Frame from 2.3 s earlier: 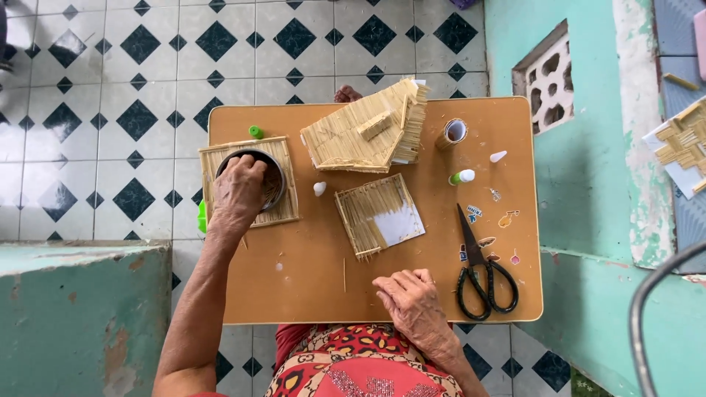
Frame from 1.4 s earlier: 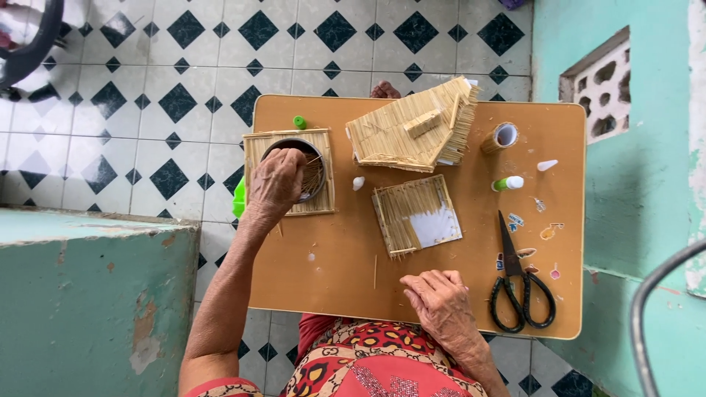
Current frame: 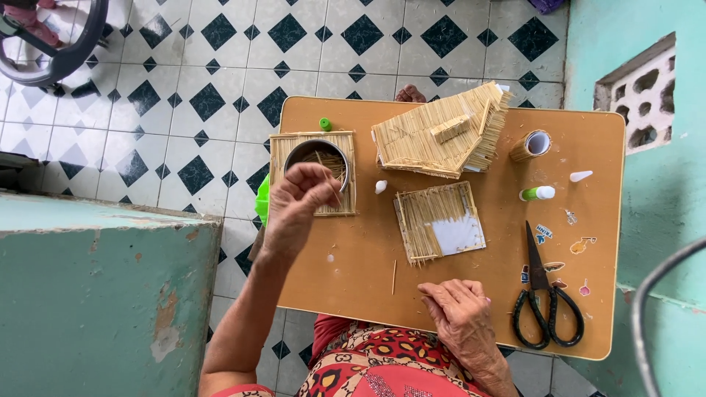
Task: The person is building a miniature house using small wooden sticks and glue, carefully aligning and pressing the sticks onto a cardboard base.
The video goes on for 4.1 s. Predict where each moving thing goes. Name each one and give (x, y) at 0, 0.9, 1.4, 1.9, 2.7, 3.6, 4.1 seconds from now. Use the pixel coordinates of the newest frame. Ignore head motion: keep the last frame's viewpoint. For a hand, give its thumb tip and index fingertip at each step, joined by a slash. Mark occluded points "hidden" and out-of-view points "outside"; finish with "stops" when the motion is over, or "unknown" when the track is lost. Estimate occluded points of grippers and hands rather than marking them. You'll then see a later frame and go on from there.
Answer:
a few thin wooden sticks: (334, 190) (453, 266) (464, 263) (501, 264) (500, 270) (471, 315) (470, 303)
left hand: (333, 188)/(328, 177) (449, 265)/(452, 263) (459, 272)/(458, 272) (472, 276)/(472, 268) (464, 268)/(465, 264) (475, 320)/(475, 314) (469, 309)/(470, 310)
right hand: (422, 298)/(422, 286) (449, 278)/(458, 272) (461, 281)/(470, 268) (510, 268)/(511, 266) (511, 268)/(509, 268) (475, 316)/(476, 312) (475, 302)/(473, 300)

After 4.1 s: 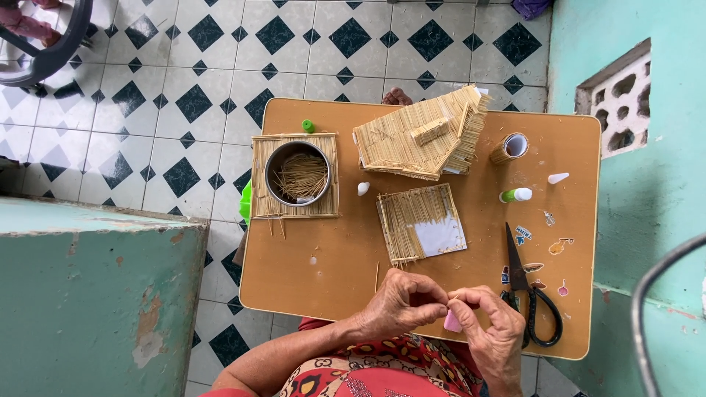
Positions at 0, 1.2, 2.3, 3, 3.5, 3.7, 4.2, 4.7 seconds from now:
black scissors: (520, 283) (519, 284) (492, 290) (495, 280) (498, 282) (504, 289) (557, 298) (545, 284)
a few thin wooden sticks: (448, 302) (408, 257) (456, 250) (458, 249) (466, 250) (476, 253) (500, 243) (443, 249)
left hand: (447, 309)/(448, 309) (403, 259)/(406, 256) (451, 262)/(456, 255) (456, 256)/(461, 253) (460, 255)/(467, 253) (468, 257)/(481, 256) (490, 248)/(503, 244) (440, 256)/(442, 252)
right hand: (453, 301)/(452, 300) (520, 326)/(543, 301) (490, 347)/(498, 293) (488, 333)/(504, 287) (490, 323)/(509, 292) (495, 325)/(514, 299) (530, 313)/(552, 310) (526, 304)/(554, 315)

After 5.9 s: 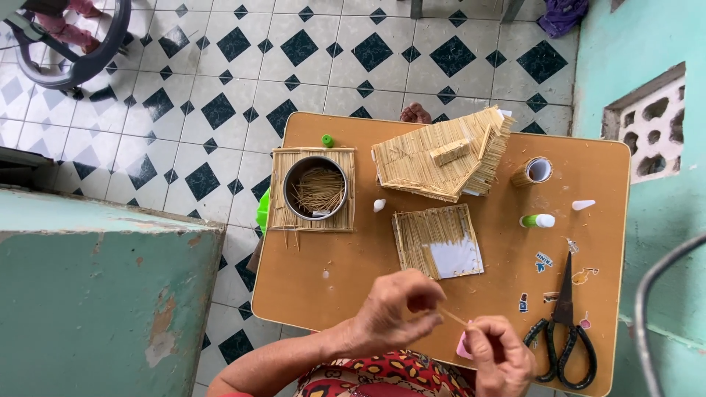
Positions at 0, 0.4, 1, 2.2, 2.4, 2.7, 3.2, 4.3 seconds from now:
green and white glue stick: (537, 221) (537, 221) (537, 221) (537, 221) (537, 221) (537, 221) (537, 221) (533, 252)
a few thin wooden sticks: (453, 318) (442, 298) (432, 315) (447, 299) (450, 294) (431, 304) (431, 307) (389, 292)
left hand: (444, 312)/(440, 306) (443, 301)/(436, 301) (433, 310)/(429, 315) (409, 309)/(410, 311) (408, 306)/(412, 309) (418, 311)/(420, 310) (429, 304)/(428, 308) (385, 285)/(389, 289)
right hand: (471, 329)/(470, 333) (451, 308)/(446, 310) (434, 323)/(434, 330) (455, 317)/(458, 325) (455, 310)/(459, 318) (441, 320)/(446, 327) (472, 301)/(480, 293) (531, 267)/(542, 241)

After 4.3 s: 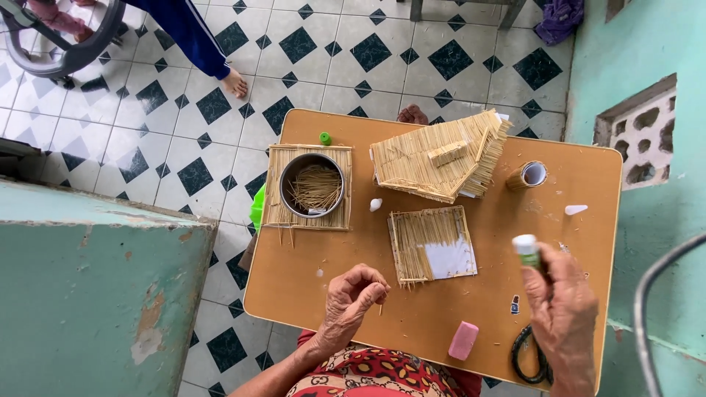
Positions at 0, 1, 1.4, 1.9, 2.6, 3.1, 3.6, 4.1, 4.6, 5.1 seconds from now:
green and white glue stick: (529, 255) (439, 255) (437, 257) (436, 254) (435, 256) (437, 267) (437, 261) (433, 251) (431, 248) (435, 263)
right hand: (527, 270)/(538, 244) (437, 263)/(438, 246) (435, 263)/(434, 249) (432, 263)/(433, 249) (432, 266)/(432, 251) (436, 275)/(436, 259) (435, 270)/(435, 254) (431, 259)/(433, 246) (427, 255)/(432, 242) (433, 267)/(434, 253)

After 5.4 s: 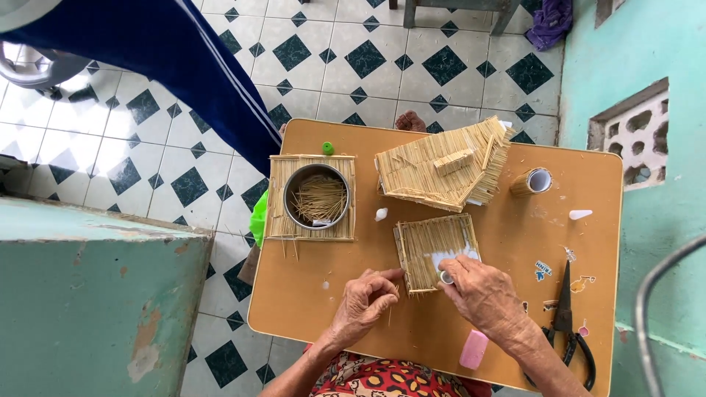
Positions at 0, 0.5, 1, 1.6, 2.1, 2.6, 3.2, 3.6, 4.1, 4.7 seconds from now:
green and white glue stick: (446, 277) (445, 280) (443, 263) (446, 262) (457, 277) (548, 261) (532, 229) (521, 231) stops
a few thin wooden sticks: (395, 292) (396, 294) (396, 293) (398, 292) (398, 293) (396, 292) (396, 313) (419, 298) (429, 300) (447, 317)
left hand: (394, 298)/(396, 299) (395, 298)/(395, 300) (396, 298)/(396, 300) (396, 298)/(396, 300) (397, 299)/(396, 301) (395, 298)/(393, 301) (398, 311)/(395, 315) (419, 301)/(420, 304) (427, 300)/(427, 305) (441, 310)/(444, 312)
right hand: (441, 282)/(444, 268) (442, 286)/(444, 270) (438, 269)/(440, 255) (439, 269)/(445, 257) (451, 281)/(455, 270) (555, 275)/(534, 260) (516, 239)/(531, 231) (504, 233)/(522, 230) (517, 244)/(546, 234) (451, 323)/(452, 326)

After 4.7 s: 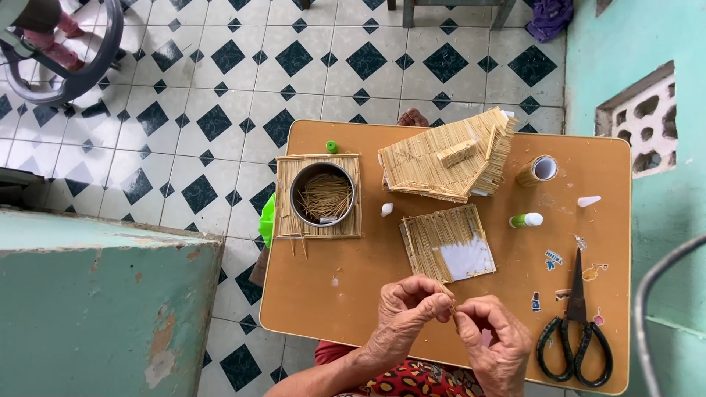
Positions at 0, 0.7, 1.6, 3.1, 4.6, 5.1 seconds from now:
a few thin wooden sticks: (455, 305) (459, 291) (454, 279) (451, 274) stops
left hand: (448, 298)/(451, 301) (441, 263)/(436, 274) (437, 265)/(434, 265) (439, 269)/(434, 268) stops
right hand: (460, 312)/(460, 315) (471, 307)/(476, 315) (461, 290)/(467, 295) (455, 281)/(464, 288) stops

